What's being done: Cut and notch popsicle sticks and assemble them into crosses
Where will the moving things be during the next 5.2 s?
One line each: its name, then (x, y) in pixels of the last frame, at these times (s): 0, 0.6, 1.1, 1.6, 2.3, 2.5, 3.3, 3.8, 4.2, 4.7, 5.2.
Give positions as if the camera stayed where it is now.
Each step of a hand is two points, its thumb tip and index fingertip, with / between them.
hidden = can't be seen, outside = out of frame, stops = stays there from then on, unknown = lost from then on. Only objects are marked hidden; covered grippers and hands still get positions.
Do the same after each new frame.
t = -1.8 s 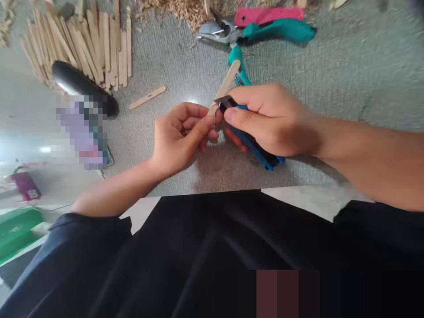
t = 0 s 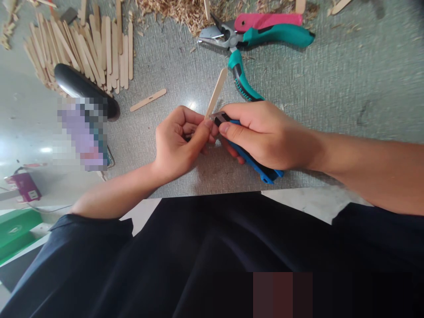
wooden popsicle stick: (213, 100) (216, 107) (213, 101) (213, 99) (216, 98) (216, 97) (214, 99) (214, 100) (216, 102) (214, 102) (216, 111)
blue and black utility knife: (247, 148) (254, 164) (253, 152) (252, 151) (245, 149) (245, 149) (245, 150) (244, 150) (245, 150) (245, 150) (252, 162)
left hand: (221, 116)/(203, 129) (217, 128)/(206, 136) (221, 123)/(205, 130) (225, 119)/(202, 135) (218, 118)/(206, 131) (217, 119)/(206, 129) (216, 119)/(205, 130) (217, 117)/(204, 130) (216, 119)/(208, 127) (217, 120)/(209, 128) (216, 130)/(209, 140)
right hand: (211, 130)/(223, 142) (208, 134)/(237, 147) (208, 129)/(230, 144) (203, 131)/(223, 144) (214, 127)/(221, 142) (214, 127)/(222, 141) (213, 128)/(223, 139) (213, 126)/(224, 138) (212, 126)/(226, 139) (211, 127)/(227, 139) (211, 134)/(231, 150)

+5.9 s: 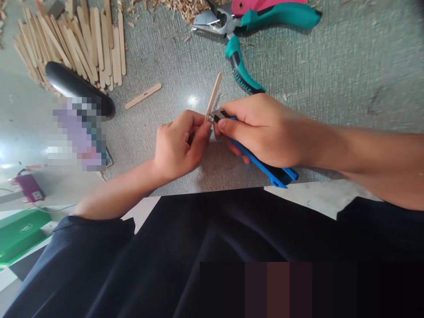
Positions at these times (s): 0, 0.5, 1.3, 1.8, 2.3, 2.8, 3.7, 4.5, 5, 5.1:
wooden popsicle stick: (211, 102) (209, 96) (210, 94) (209, 94) (210, 104) (208, 92) (208, 97) stops
blue and black utility knife: (254, 152) (258, 146) (255, 144) (254, 143) (254, 126) (250, 141) (251, 149) (249, 152) (253, 158) (254, 153)
left hand: (215, 124)/(205, 134) (215, 115)/(207, 131) (215, 110)/(206, 130) (217, 108)/(205, 128) (222, 113)/(204, 132) (218, 107)/(204, 126) (214, 121)/(208, 126) (212, 123)/(209, 134) stops
right hand: (205, 126)/(234, 140) (203, 125)/(220, 138) (204, 122)/(217, 134) (202, 121)/(218, 133) (211, 99)/(223, 114) (208, 122)/(221, 137) (204, 125)/(232, 140) (214, 125)/(231, 137) (211, 130)/(232, 145) (210, 128)/(230, 145)

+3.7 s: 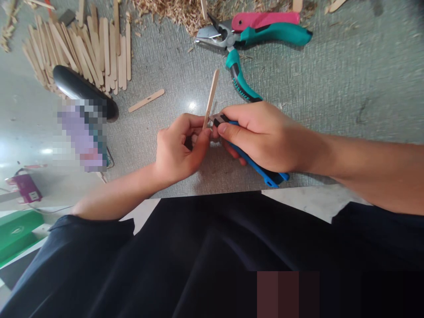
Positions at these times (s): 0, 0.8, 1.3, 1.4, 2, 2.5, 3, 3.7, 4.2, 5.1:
blue and black utility knife: (250, 154) (248, 157) (251, 162) (253, 157) (252, 155) (246, 153) (254, 156) (250, 153) (252, 142) (245, 149)
left hand: (215, 126)/(209, 131) (212, 128)/(210, 138) (214, 132)/(208, 145) (214, 129)/(211, 141) (212, 124)/(209, 141) (214, 126)/(210, 137) (219, 128)/(207, 144) (219, 124)/(205, 140) (218, 126)/(204, 140) (215, 123)/(210, 136)
right hand: (205, 129)/(232, 145) (214, 130)/(231, 142) (211, 134)/(232, 149) (210, 132)/(230, 149) (203, 134)/(220, 147) (210, 130)/(228, 142) (206, 135)/(223, 148) (201, 135)/(227, 149) (211, 116)/(222, 131) (213, 128)/(229, 142)

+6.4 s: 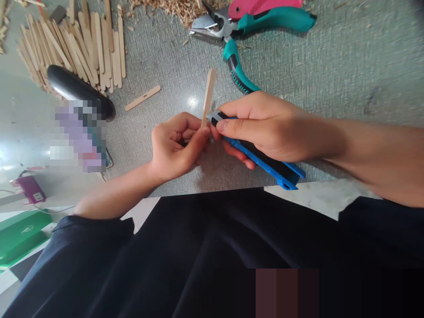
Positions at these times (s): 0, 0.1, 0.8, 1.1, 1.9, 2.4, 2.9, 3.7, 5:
blue and black utility knife: (255, 151) (256, 150) (248, 119) (245, 120) (243, 127) (241, 127) (241, 128) (243, 123) (246, 143)
left hand: (216, 128)/(207, 142) (218, 128)/(208, 142) (214, 119)/(204, 133) (205, 114)/(206, 122) (208, 117)/(206, 132) (205, 122)/(203, 137) (206, 118)/(204, 133) (212, 115)/(201, 130) (216, 113)/(201, 128)
right hand: (206, 131)/(228, 146) (204, 132)/(224, 146) (216, 120)/(233, 130) (212, 128)/(227, 122) (215, 131)/(236, 126) (211, 129)/(214, 126) (211, 128)/(222, 129) (213, 123)/(219, 126) (211, 114)/(215, 133)

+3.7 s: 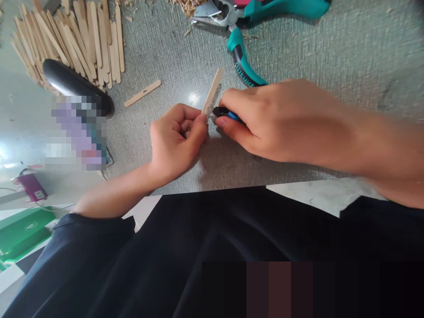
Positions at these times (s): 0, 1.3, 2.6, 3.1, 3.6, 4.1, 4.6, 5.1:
wooden popsicle stick: (210, 98) (211, 96) (212, 96) (212, 94) (203, 81) (178, 126) (181, 130) (177, 127)
blue and black utility knife: (246, 119) (250, 140) (258, 143) (253, 121) (238, 133) (229, 139) (230, 125) (224, 120)
left hand: (215, 110)/(203, 127) (219, 108)/(203, 125) (215, 110)/(203, 126) (205, 102)/(201, 119) (192, 101)/(194, 112) (164, 136)/(168, 142) (169, 140)/(170, 143) (168, 138)/(166, 148)
right hand: (216, 120)/(222, 122) (213, 109)/(218, 129) (211, 112)/(220, 136) (215, 94)/(233, 128) unknown

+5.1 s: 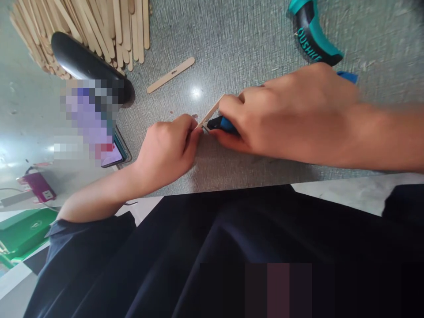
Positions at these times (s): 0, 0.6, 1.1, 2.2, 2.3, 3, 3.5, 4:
blue and black utility knife: (272, 104) (273, 102) (273, 102) (261, 108) (262, 107) (272, 97) (273, 102) (276, 102)
right hand: (209, 136)/(240, 124) (208, 136)/(238, 122) (202, 134)/(233, 114) (194, 131)/(217, 109) (194, 129)/(216, 109) (209, 129)/(227, 112) (216, 137)/(227, 113) (214, 135)/(231, 112)

